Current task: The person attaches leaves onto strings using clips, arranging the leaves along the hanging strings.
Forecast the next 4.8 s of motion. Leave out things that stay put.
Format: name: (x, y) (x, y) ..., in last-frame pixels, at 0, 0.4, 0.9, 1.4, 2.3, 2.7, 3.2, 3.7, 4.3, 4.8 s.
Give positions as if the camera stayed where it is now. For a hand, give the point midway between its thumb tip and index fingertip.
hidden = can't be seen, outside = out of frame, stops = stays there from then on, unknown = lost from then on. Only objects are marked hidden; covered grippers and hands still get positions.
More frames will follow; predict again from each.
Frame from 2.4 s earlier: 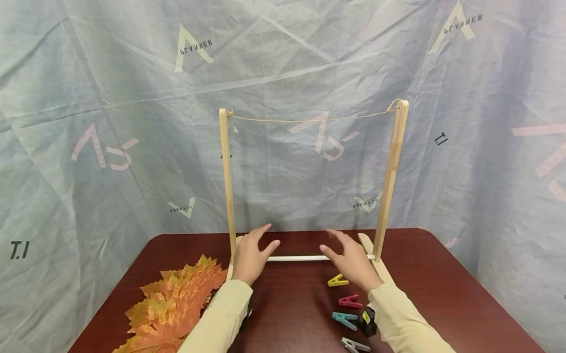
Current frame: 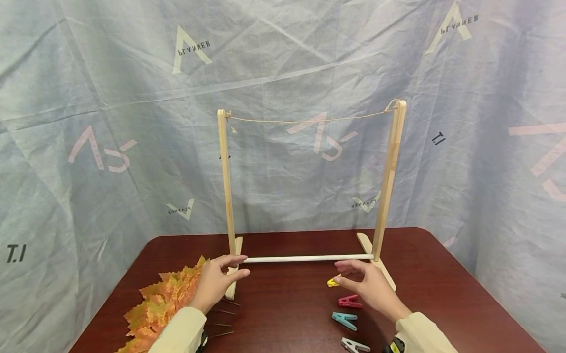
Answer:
white clothespin: (355, 345) (355, 345) (355, 345) (355, 345) (355, 345) (355, 345) (352, 346) (353, 345) (354, 345) (352, 327)
orange maple leaf: (143, 342) (143, 342) (143, 342) (143, 342) (143, 342) (143, 342) (143, 342) (155, 339) (157, 337) (158, 333)
left hand: (260, 262) (255, 273) (251, 284) (250, 296) (246, 319) (242, 327) (241, 333) (239, 334) (236, 332) (236, 327)
right hand: (344, 271) (348, 279) (352, 293) (355, 305) (359, 326) (360, 334) (361, 342) (365, 346) (366, 346) (363, 329)

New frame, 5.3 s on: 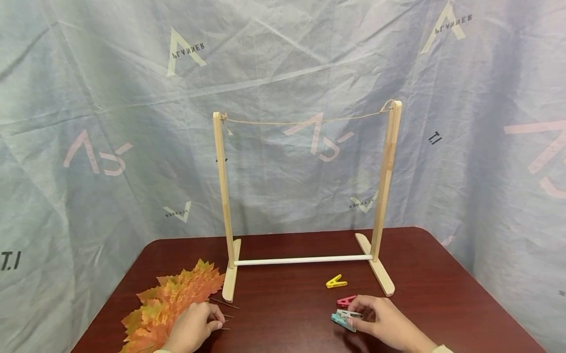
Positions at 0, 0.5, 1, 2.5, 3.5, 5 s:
white clothespin: (349, 315) (349, 301) (346, 275) (340, 239) (331, 209) (301, 147)
orange maple leaf: (150, 336) (143, 333) (156, 333) (214, 304) (251, 272) (257, 226)
left hand: (233, 323) (233, 309) (240, 294) (265, 245) (274, 211) (274, 168)
right hand: (357, 316) (356, 299) (355, 275) (346, 234) (336, 203) (310, 141)

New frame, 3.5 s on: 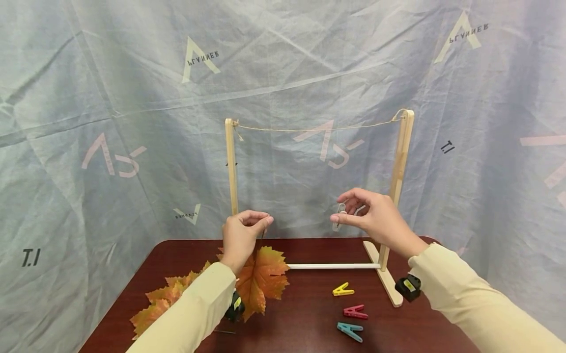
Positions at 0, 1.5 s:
white clothespin: (340, 217) (311, 154)
orange maple leaf: (258, 277) (266, 232)
left hand: (282, 217) (283, 174)
right hand: (345, 211) (320, 149)

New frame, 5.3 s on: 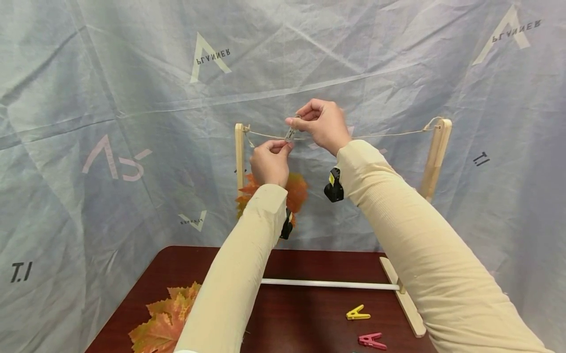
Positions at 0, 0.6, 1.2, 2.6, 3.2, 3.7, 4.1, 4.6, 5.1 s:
left hand: (301, 142) (303, 151) (300, 157) (295, 182) (289, 202) (278, 224) (270, 244) (266, 261) (257, 277)
right hand: (302, 121) (301, 127) (315, 129) (345, 172) (357, 197) (366, 221) (373, 237) (382, 260) (386, 279)

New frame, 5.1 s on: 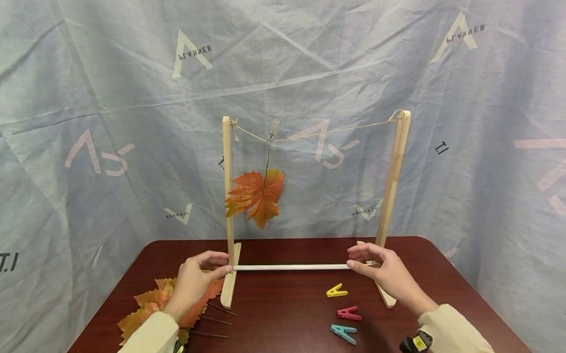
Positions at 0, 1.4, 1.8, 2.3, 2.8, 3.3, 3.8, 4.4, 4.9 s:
teal clothespin: (343, 332) (343, 332) (343, 332) (343, 332) (343, 331) (342, 331) (343, 331) (345, 321) (344, 315)
orange maple leaf: (142, 322) (142, 322) (142, 322) (142, 322) (142, 322) (155, 319) stops
left hand: (242, 260) (234, 307) (234, 316) (230, 329) (229, 334) (229, 335) (231, 329) (234, 325) (237, 319)
right hand: (358, 255) (363, 301) (360, 317) (359, 326) (356, 329) (353, 333) (354, 333) (354, 324) (354, 318)

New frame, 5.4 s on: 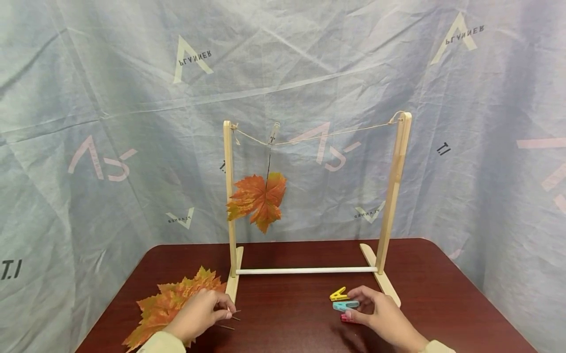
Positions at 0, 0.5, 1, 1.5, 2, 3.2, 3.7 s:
teal clothespin: (346, 306) (344, 291) (340, 278) (337, 262) (337, 245) (331, 200) (326, 184)
orange maple leaf: (161, 324) (176, 329) (195, 329) (216, 325) (232, 312) (261, 279) (270, 265)
left hand: (244, 313) (248, 300) (252, 279) (261, 265) (267, 249) (289, 216) (294, 204)
right hand: (355, 305) (353, 289) (351, 275) (346, 258) (347, 241) (344, 198) (339, 181)

